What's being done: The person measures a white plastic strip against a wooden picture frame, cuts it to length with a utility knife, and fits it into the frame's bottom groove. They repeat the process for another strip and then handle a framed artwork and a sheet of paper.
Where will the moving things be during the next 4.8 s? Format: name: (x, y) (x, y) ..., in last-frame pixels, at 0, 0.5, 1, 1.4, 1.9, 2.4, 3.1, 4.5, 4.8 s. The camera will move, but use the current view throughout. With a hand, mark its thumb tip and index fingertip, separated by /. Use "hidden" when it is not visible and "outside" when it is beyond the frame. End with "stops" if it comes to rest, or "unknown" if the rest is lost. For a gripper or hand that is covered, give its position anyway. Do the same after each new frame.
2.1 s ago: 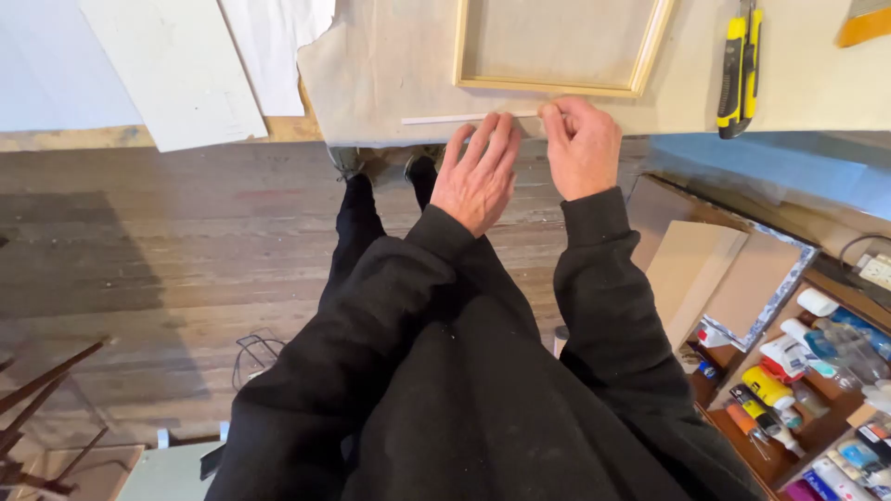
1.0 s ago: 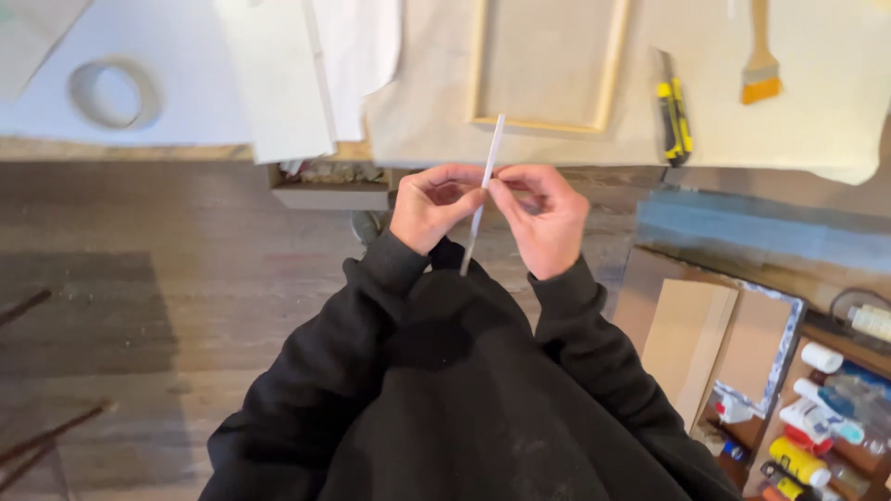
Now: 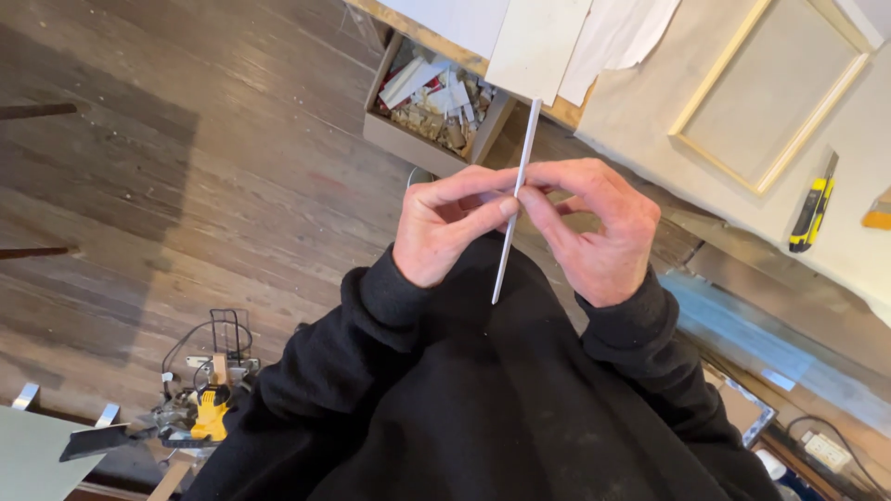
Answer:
short white plastic strip: (517, 200) (485, 191) (485, 186) (477, 184) (427, 171) (372, 174) (374, 155) (397, 129) (390, 127)
left hand: (513, 205)/(515, 172) (486, 197)/(485, 164) (484, 195)/(483, 162) (479, 191)/(477, 158) (432, 181)/(421, 154) (368, 173)/(357, 155) (374, 164)/(363, 141) (428, 182)/(433, 169) (424, 182)/(427, 167)
right hand: (522, 185)/(527, 173) (492, 177)/(506, 182) (486, 174)/(528, 192) (477, 171)/(499, 170) (435, 152)/(433, 145) (481, 124)/(489, 119) (435, 218)/(447, 206) (446, 205)/(451, 199) (451, 202)/(445, 191)

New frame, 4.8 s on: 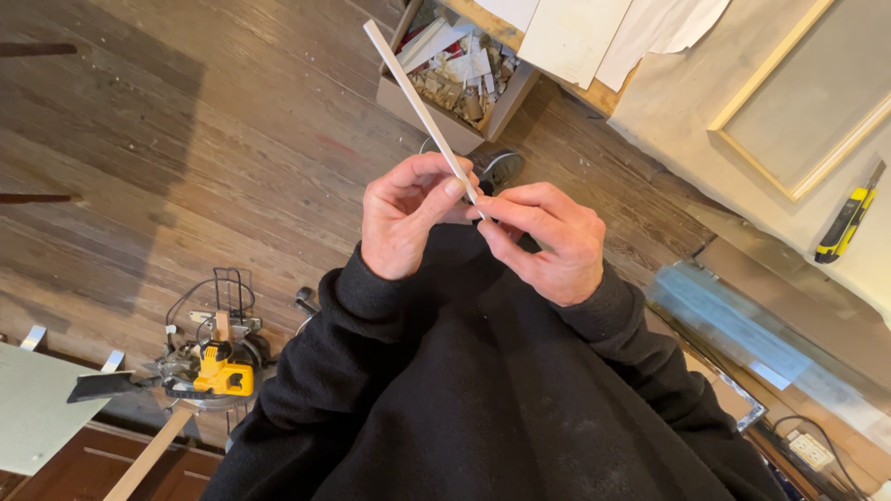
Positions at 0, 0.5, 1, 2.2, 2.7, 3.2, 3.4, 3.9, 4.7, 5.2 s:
short white plastic strip: (426, 120) (431, 132) (280, 215) (684, 259) (807, 259) (770, 208) (765, 207) stops
left hand: (456, 184)/(461, 166) (450, 178)/(454, 158) (317, 244)/(311, 231) (670, 244)/(659, 249) (794, 265)/(808, 258) (727, 242)/(781, 210) (724, 241)/(779, 207) (722, 241)/(771, 207) (726, 236)/(770, 203) (763, 218)/(778, 218)
right hand: (486, 215)/(482, 204) (482, 199)/(479, 195) (498, 100)/(499, 93) (741, 287)/(736, 284) (837, 286)/(840, 282) (806, 239)/(808, 233) (804, 236)/(805, 229) stops

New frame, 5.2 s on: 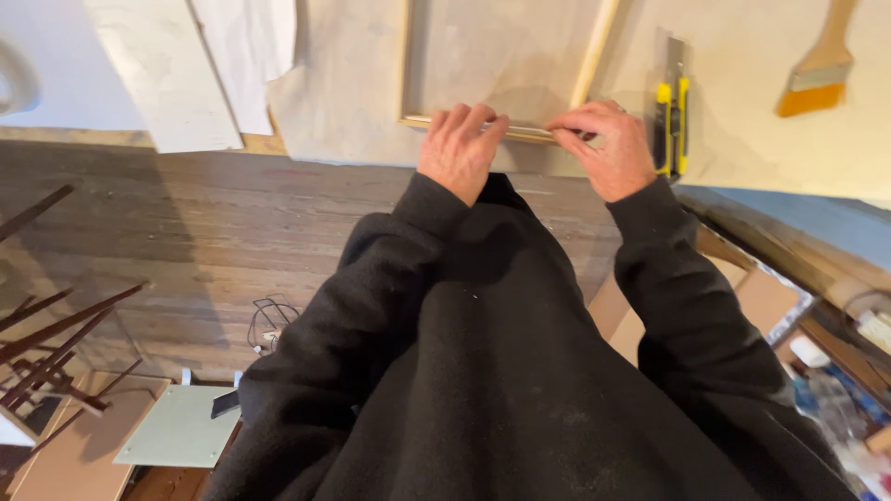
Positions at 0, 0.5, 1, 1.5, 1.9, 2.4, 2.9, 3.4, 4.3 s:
left hand: (492, 132)/(506, 124) (504, 124)/(512, 122) (497, 124)/(510, 120) (496, 124)/(505, 122) (491, 121)/(496, 125) (439, 126)/(441, 122) (429, 126)/(437, 126) (430, 132)/(440, 125) (435, 125)/(442, 130)
right hand: (550, 133)/(549, 124) (552, 151)/(552, 127) (555, 148)/(549, 136) (554, 147)/(546, 137) (554, 148)/(546, 139) (557, 146)/(553, 141) (555, 145)/(555, 139) (562, 152)/(579, 135) (557, 149)/(553, 142)

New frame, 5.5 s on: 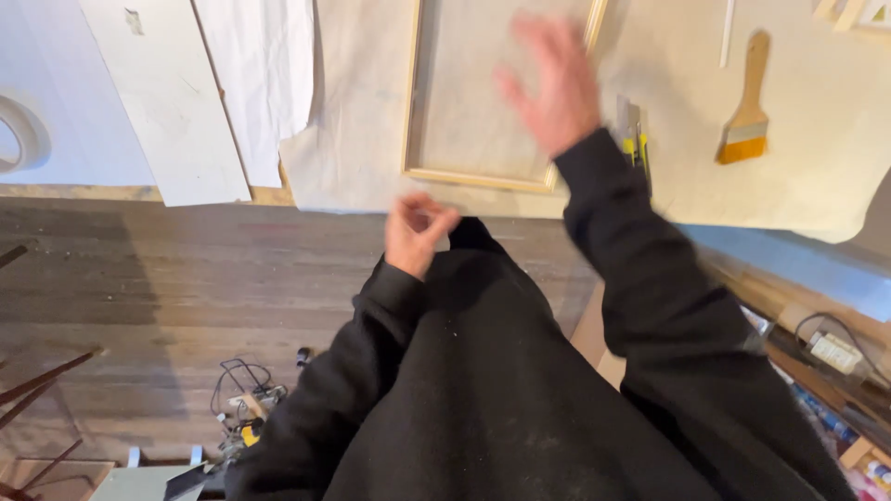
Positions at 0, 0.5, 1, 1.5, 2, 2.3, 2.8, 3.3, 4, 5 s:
long white plastic strip: (729, 21) (729, 21) (729, 21) (729, 21) (729, 21) (729, 21) (729, 21) outside (432, 271) (456, 293)
wooden picture frame: (501, 84) (488, 80) (483, 83) (486, 96) (488, 87) (489, 78) (461, 110) stops
left hand: (452, 217)/(431, 196) (493, 206)/(463, 174) (463, 216)/(419, 174) (481, 24)/outside (492, 15)/outside (494, 11)/outside (383, 138)/(362, 87) (390, 184)/(367, 145) (416, 258)/(436, 233) (384, 284)/(406, 255)

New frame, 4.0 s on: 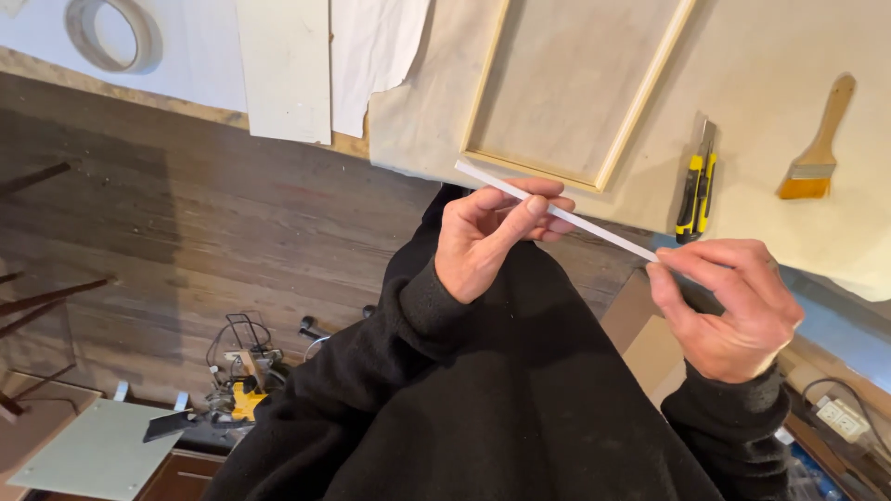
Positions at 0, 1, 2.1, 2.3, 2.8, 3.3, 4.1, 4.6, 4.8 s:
long white plastic strip: (564, 214) (583, 240) (650, 243) (616, 238) (565, 189) (558, 165) (559, 167) (590, 171) (594, 169)
left hand: (534, 208)/(553, 189) (502, 226)/(529, 201) (634, 268)/(636, 251) (594, 248)/(595, 239) (533, 193)/(536, 183) (541, 201)/(555, 171) (544, 197)/(558, 171) (587, 173)/(589, 183) (578, 181)/(590, 179)
right hand: (653, 266)/(667, 254) (679, 283)/(704, 269) (630, 250)/(639, 245) (602, 262)/(624, 219) (636, 226)/(638, 219) (627, 192)/(625, 185) (615, 192)/(617, 186) (605, 188)/(610, 178) (660, 186)/(673, 175)

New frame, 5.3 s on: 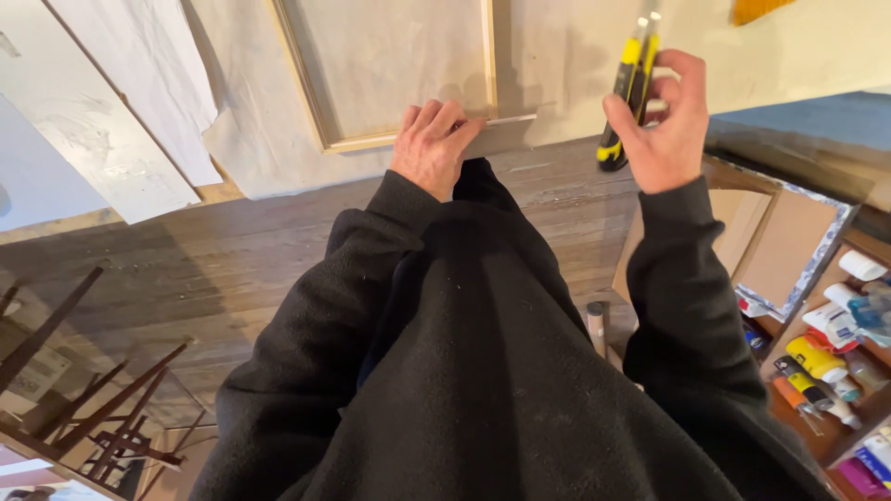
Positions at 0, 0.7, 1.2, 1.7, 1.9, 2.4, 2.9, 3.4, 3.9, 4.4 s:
yellow and black utility knife: (629, 90) (585, 222) (521, 217) (507, 212) (507, 212) (506, 210) (506, 209) (506, 208) stops
right hand: (613, 106)/(656, 61) (540, 225)/(574, 188) (504, 209)/(507, 178) (493, 206)/(494, 174) (493, 205)/(492, 173) (493, 204)/(492, 173) (493, 203)/(492, 172) (494, 202)/(492, 171) (488, 198)/(494, 164) (487, 198)/(496, 159)

